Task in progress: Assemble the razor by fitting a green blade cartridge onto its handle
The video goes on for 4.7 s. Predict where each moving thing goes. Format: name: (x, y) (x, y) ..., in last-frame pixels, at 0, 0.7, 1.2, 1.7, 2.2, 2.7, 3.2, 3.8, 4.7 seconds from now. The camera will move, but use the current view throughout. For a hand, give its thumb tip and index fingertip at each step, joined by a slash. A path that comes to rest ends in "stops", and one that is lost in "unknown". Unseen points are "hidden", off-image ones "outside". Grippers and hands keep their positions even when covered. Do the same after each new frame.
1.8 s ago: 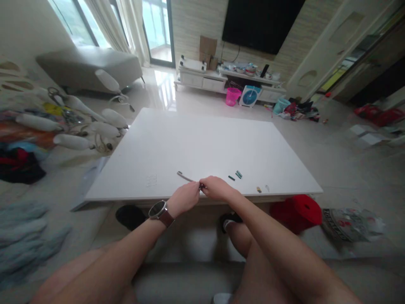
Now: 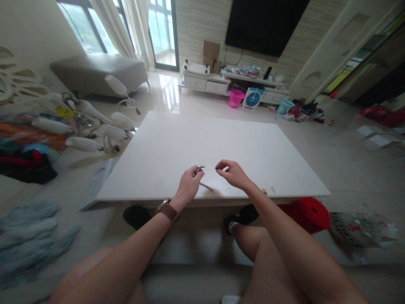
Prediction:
silver and black razor handle: (198, 171) (199, 170) (199, 170) (200, 169) (201, 169) (200, 168) (141, 168) (145, 171) (143, 181)
green blade cartridge: (218, 170) (217, 174) (216, 172) (217, 170) (216, 166) (212, 169) (205, 182) (206, 183) (205, 166)
left hand: (202, 172)/(202, 177) (204, 173)/(204, 178) (205, 173)/(205, 178) (204, 171)/(206, 178) (203, 168)/(206, 178) (200, 166)/(203, 174) (146, 170)/(144, 169) (149, 172)/(146, 169) (202, 171)/(200, 164)
right hand: (218, 170)/(216, 171) (219, 175)/(215, 175) (217, 175)/(212, 173) (217, 171)/(214, 171) (217, 166)/(217, 163) (215, 170)/(214, 170) (206, 182)/(202, 184) (206, 182)/(201, 184) (208, 167)/(205, 166)

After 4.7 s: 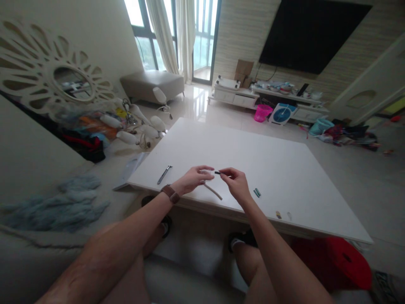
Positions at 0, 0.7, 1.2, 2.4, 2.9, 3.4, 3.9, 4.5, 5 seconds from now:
green blade cartridge: (218, 172) (209, 176) (213, 178) (207, 174) (208, 176) stops
green blade cartridge: (258, 192) (258, 192) (258, 192) hidden hidden (234, 174) (212, 181) stops
left hand: (214, 177)/(214, 171) (217, 186)/(215, 177) (213, 178)/(214, 176) (207, 171)/(211, 173) (207, 171)/(212, 174) (209, 172)/(212, 175) (212, 176)/(216, 179) stops
right hand: (220, 174)/(218, 173) (211, 176)/(210, 177) (216, 173)/(213, 172) (252, 197)/(248, 195) (250, 198)/(247, 195) (236, 175)/(231, 172) (216, 182)/(213, 176) (223, 178)/(219, 174) (229, 183)/(227, 180)

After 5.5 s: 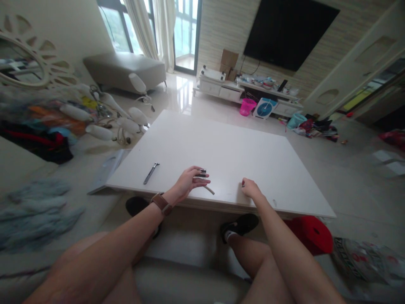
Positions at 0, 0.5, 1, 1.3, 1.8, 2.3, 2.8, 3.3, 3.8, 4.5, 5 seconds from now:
green blade cartridge: (239, 187) (234, 186) (234, 184) (233, 181) (208, 180) (208, 181) (207, 182) (206, 183) (203, 180) stops
left hand: (202, 173)/(204, 171) (201, 172)/(203, 171) (200, 169)/(204, 171) (201, 169)/(204, 171) (204, 172)/(207, 172) (207, 173)/(210, 175) (208, 180)/(208, 172) (207, 183)/(208, 173) (202, 172)/(206, 172) stops
right hand: (245, 188)/(242, 185) (237, 191)/(233, 188) (236, 189)/(233, 188) (235, 186)/(231, 184) (212, 181)/(207, 181) (206, 186)/(201, 187) (218, 179)/(211, 178) (216, 181)/(211, 181) (213, 180)/(214, 183) (212, 182)/(208, 172) (207, 187)/(206, 173)

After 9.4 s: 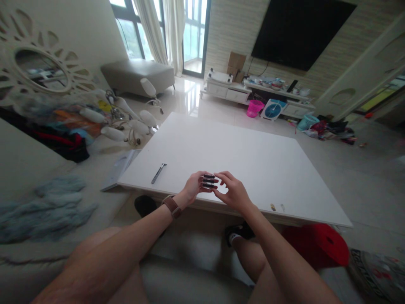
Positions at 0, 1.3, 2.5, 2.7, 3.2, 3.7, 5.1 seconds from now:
green blade cartridge: (209, 177) (202, 168) (205, 172) (204, 172) (203, 171) (204, 172) (211, 173)
green blade cartridge: (208, 181) hidden hidden hidden hidden (186, 168) (170, 174)
green blade cartridge: (208, 186) (197, 178) (202, 181) (201, 181) (200, 179) hidden (167, 175)
left hand: (207, 173)/(213, 176) (203, 172)/(205, 170) (206, 176)/(208, 174) (206, 176)/(208, 174) (205, 177)/(207, 173) (188, 173)/(185, 163) (155, 176)/(156, 173)
right hand: (217, 189)/(212, 176) (205, 171)/(203, 169) (207, 174)/(205, 175) (207, 174)/(206, 175) (207, 174)/(206, 175) (208, 173)/(207, 175) (214, 174)/(213, 177)

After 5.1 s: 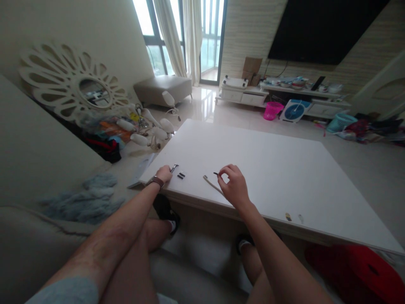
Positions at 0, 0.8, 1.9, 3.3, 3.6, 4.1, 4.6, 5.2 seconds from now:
silver and black razor handle: (173, 169) (164, 172) (164, 172) (164, 168) (165, 161) (207, 180) (209, 181) (209, 186)
green blade cartridge: (216, 174) (216, 174) (218, 175) (220, 176) (222, 175) (224, 169) (226, 169) (221, 169)
green blade cartridge: (182, 175) (181, 173) (176, 170) stops
left hand: (169, 176)/(170, 173) (181, 176)/(183, 176) (217, 178)/(218, 175) (170, 171)/(165, 167) (172, 166)/(169, 162) (212, 169)/(215, 172) (215, 172)/(218, 180) (218, 176)/(220, 182)
right hand: (220, 175)/(219, 178) (220, 176)/(218, 179) (220, 176)/(220, 175) (223, 177)/(219, 171) (224, 176)/(220, 170) (224, 170)/(227, 169) (225, 167)/(229, 165) (222, 169)/(227, 170)

